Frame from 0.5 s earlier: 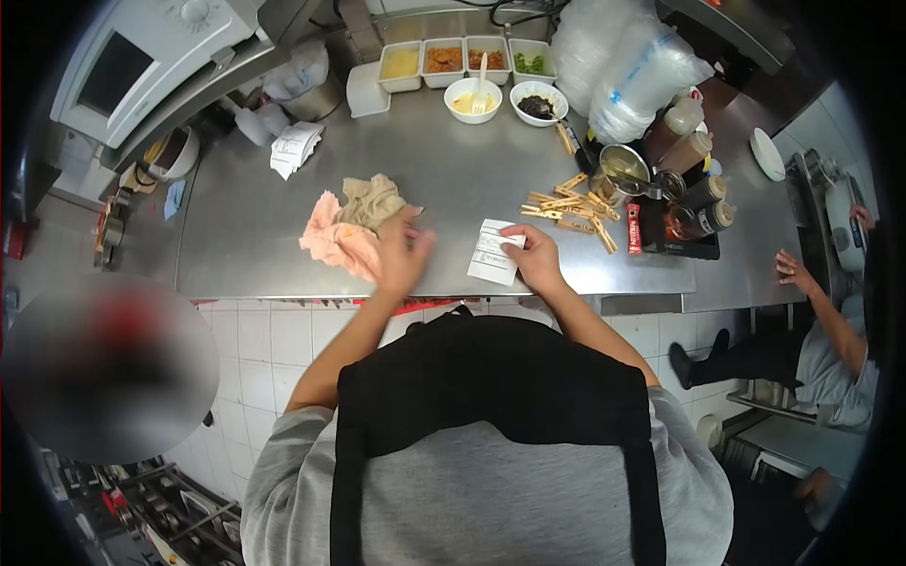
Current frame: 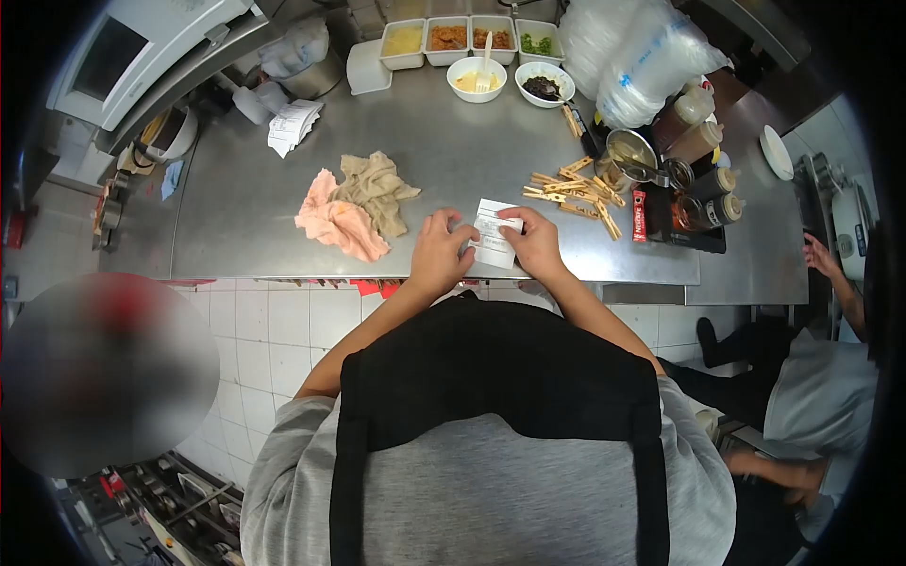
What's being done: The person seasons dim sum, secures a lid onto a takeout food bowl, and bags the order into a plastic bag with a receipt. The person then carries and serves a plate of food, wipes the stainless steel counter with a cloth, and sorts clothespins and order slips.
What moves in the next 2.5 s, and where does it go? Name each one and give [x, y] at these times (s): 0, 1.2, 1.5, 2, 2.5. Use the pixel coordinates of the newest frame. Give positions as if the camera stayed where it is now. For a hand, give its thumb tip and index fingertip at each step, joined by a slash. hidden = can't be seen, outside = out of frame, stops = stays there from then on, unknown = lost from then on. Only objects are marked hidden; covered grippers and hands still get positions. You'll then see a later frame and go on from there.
wooden clothespin: [571, 120] [571, 120] [571, 120] [512, 141] hidden
left hand: [473, 252]/[473, 237] [404, 247]/[376, 213] [402, 249]/[376, 213] [405, 248]/[379, 213] [448, 242]/[441, 189]

